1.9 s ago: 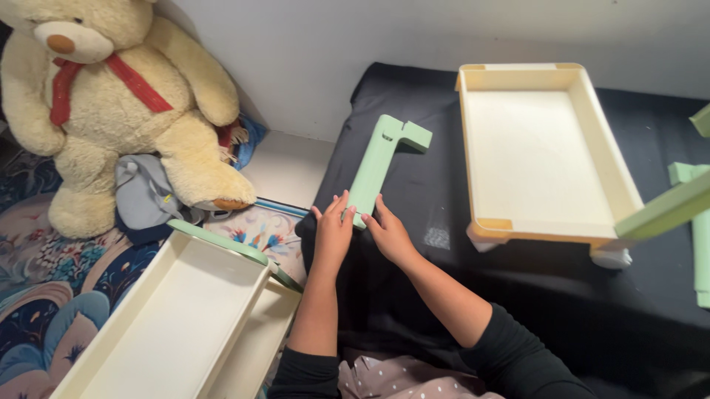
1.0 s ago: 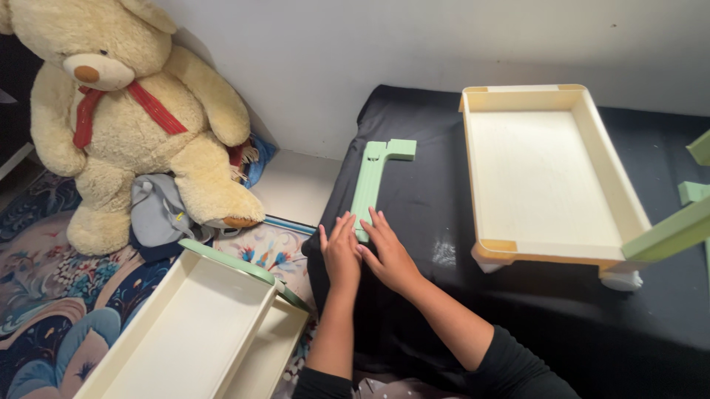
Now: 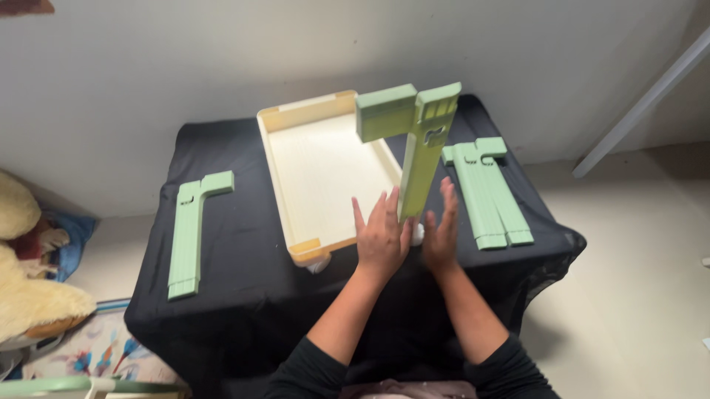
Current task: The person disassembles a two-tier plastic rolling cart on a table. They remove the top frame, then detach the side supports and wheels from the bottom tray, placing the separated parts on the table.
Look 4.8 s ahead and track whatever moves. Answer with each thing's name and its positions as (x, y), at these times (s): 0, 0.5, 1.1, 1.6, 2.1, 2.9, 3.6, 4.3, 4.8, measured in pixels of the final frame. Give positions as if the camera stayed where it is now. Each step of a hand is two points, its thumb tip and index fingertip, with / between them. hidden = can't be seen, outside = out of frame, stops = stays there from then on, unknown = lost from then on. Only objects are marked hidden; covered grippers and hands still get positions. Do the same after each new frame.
green plastic side support: (423, 153) (406, 161) (396, 165) (398, 161) (408, 149) (400, 142) (219, 212) (190, 224) (199, 219)
left hand: (410, 220)/(394, 187) (387, 223)/(382, 197) (379, 222)/(376, 204) (383, 221)/(377, 205) (387, 218)/(380, 202) (399, 212)/(391, 193) (226, 266)/(225, 255) (219, 265)/(208, 258) (237, 268)/(219, 243)
right hand: (426, 215)/(447, 186) (405, 222)/(414, 201) (397, 219)/(403, 203) (398, 217)/(405, 201) (403, 212)/(408, 196) (414, 207)/(419, 181) (252, 277)/(256, 238) (246, 270)/(248, 250) (253, 256)/(247, 251)

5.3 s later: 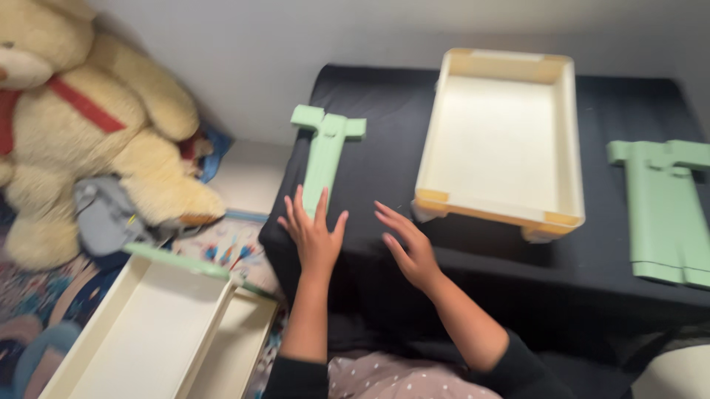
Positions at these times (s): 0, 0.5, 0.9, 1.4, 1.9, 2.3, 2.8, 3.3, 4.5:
cream plastic cart tray: (503, 142) (503, 142) (510, 141) (508, 145) (532, 112) (527, 132) (468, 141) (465, 163) (522, 163)
white caster wheel with mount: (539, 235) (541, 237) (543, 238) (545, 240) (519, 232) (523, 201) (439, 178) (403, 210) (460, 220)
white caster wheel with mount: (425, 211) (425, 211) (425, 211) (420, 222) (471, 248) (530, 259) (510, 246) (526, 239) (596, 242)
white caster wheel with mount: hidden hidden hidden hidden (602, 27) (546, 30) (489, 32) (439, 63) (482, 71)
left hand: (348, 218)/(329, 189) (514, 243)/(530, 210) (539, 239)/(547, 204) (530, 230)/(526, 202) (478, 211)/(457, 188) (453, 190)/(458, 173) (398, 190)/(362, 164) (397, 222)/(382, 194) (437, 232)/(434, 213)
right hand: (387, 238)/(380, 216) (535, 232)/(548, 210) (526, 243)/(560, 213) (535, 242)/(586, 219) (513, 255)/(556, 226) (495, 261)/(518, 229) (490, 250)/(493, 237) (504, 246)/(505, 233) (562, 248)/(578, 224)

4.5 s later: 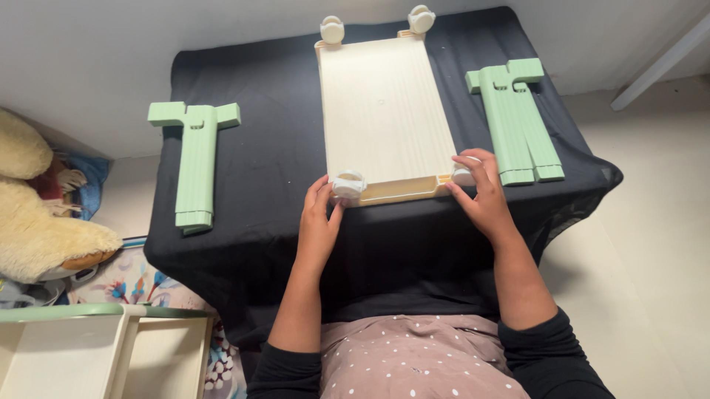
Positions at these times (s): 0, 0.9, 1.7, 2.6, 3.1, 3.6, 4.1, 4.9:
cream plastic cart tray: (383, 114) (390, 116) (388, 115) (385, 124) (384, 126) (387, 128) (351, 126) (389, 85)
white caster wheel with mount: (348, 184) (366, 184) (368, 182) (369, 195) (368, 200) (370, 198) (391, 159) (394, 193)
white caster wheel with mount: (465, 173) (482, 176) (483, 175) (488, 172) (487, 177) (500, 179) (478, 214) (368, 242)
white caster wheel with mount: (332, 30) (331, 34) (328, 37) (317, 45) (318, 55) (312, 42) (321, 4) (451, 2)
left hand: (340, 201)/(333, 183) (348, 202)/(345, 190) (348, 200)/(344, 190) (351, 215)/(349, 195) (341, 218)/(349, 198) (357, 236)/(346, 201) (335, 205)/(307, 159) (361, 164)/(350, 122)
right hand: (448, 185)/(454, 160) (370, 200)/(362, 173) (367, 198)/(363, 170) (368, 210)/(365, 178) (377, 217)/(362, 186) (373, 218)/(361, 179) (390, 183)/(399, 135) (378, 203)/(385, 181)

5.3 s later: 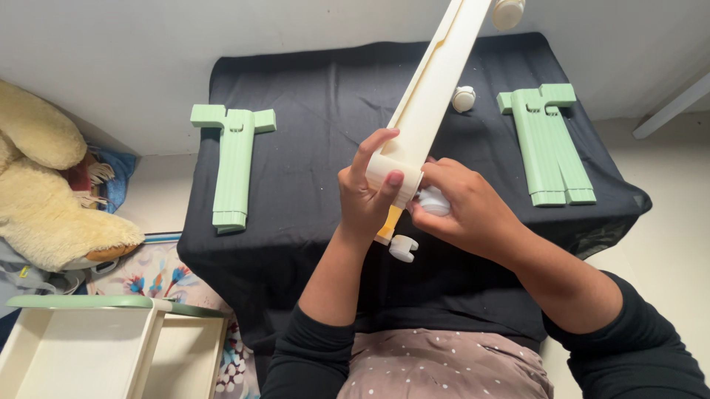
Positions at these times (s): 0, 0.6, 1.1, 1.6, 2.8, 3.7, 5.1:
cream plastic cart tray: (430, 94) (434, 92) (439, 91) (402, 107) (409, 109) (414, 121) (407, 98)
white caster wheel with mount: (429, 199) (433, 196) (435, 197) (445, 196) (496, 186) (507, 188) (507, 188)
white caster wheel with mount: (403, 247) (401, 244) (402, 244) (388, 252) (406, 244) (403, 258) (432, 220)
white caster wheel with mount: (507, 12) (508, 16) (514, 13) (489, 6) outside (516, 12) (477, 16)
left hand: (400, 171)/(392, 134) (403, 165)/(396, 132) (405, 168)/(400, 133) (323, 150)/(331, 116) (323, 167)/(317, 121) (340, 182)/(337, 140) (385, 188)/(377, 165)
right hand: (414, 209)/(410, 188) (419, 206)/(411, 185) (424, 206)/(417, 189) (434, 204)/(430, 191) (500, 187)/(499, 177) (409, 247)/(418, 204) (409, 226)/(415, 212)

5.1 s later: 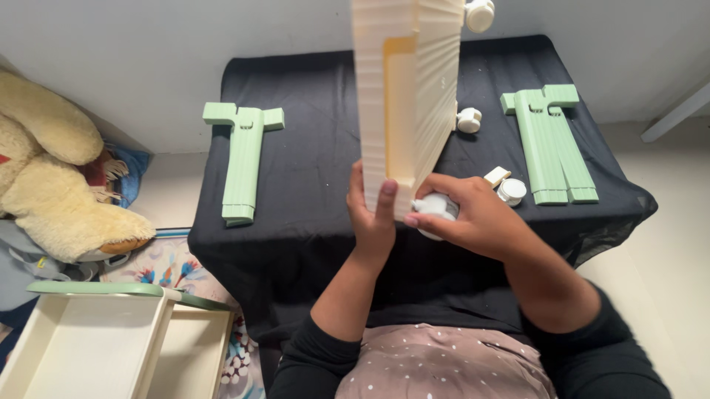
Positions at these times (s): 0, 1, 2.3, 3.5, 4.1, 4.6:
cream plastic cart tray: (410, 94) (421, 97) (343, 96) (336, 110) (327, 113) (312, 126)
white caster wheel with mount: (434, 212) (436, 216) (384, 250) (470, 185) (515, 164) (527, 164)
white caster wheel with mount: (478, 16) (485, 30) (441, 22) hidden outside (416, 5)
left hand: (389, 181)/(382, 159) (395, 173)/(392, 150) (291, 152)/(302, 148) (302, 195)/(310, 191) (298, 220)/(307, 204) (283, 233)/(289, 214)
right hand: (411, 217)/(418, 204) (415, 219)/(421, 208) (382, 245)/(374, 217) (478, 194)/(482, 175) (518, 155)/(526, 147) (487, 161)/(488, 147)

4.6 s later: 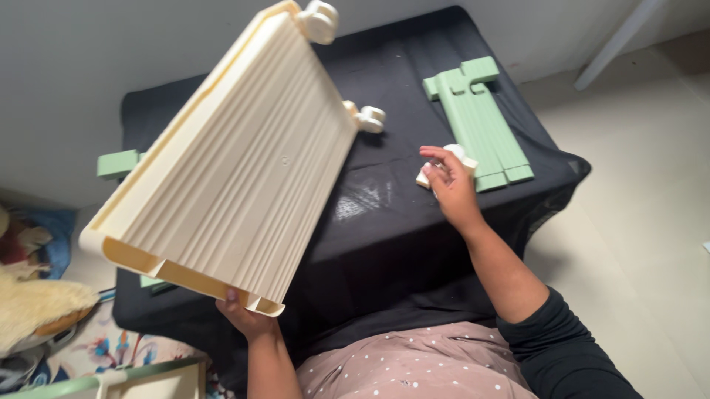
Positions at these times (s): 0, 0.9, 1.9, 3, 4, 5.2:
cream plastic cart tray: (238, 166) (296, 122) (285, 144) (299, 136) (328, 102) (335, 72)
white caster wheel with mount: (318, 22) (485, 183) (308, 239) (357, 228) (323, 244) (435, 175)
left hand: (228, 289)/(236, 262) (179, 235)/(176, 200) (309, 218)/(300, 205) (359, 203)/(361, 207) (313, 228)/(335, 239) (432, 176)/(431, 162)
right hand: (426, 168)/(425, 153) (435, 161)/(466, 122) (342, 209)/(339, 171) (344, 137)/(356, 160) (408, 79)/(412, 107) (387, 52)/(363, 85)

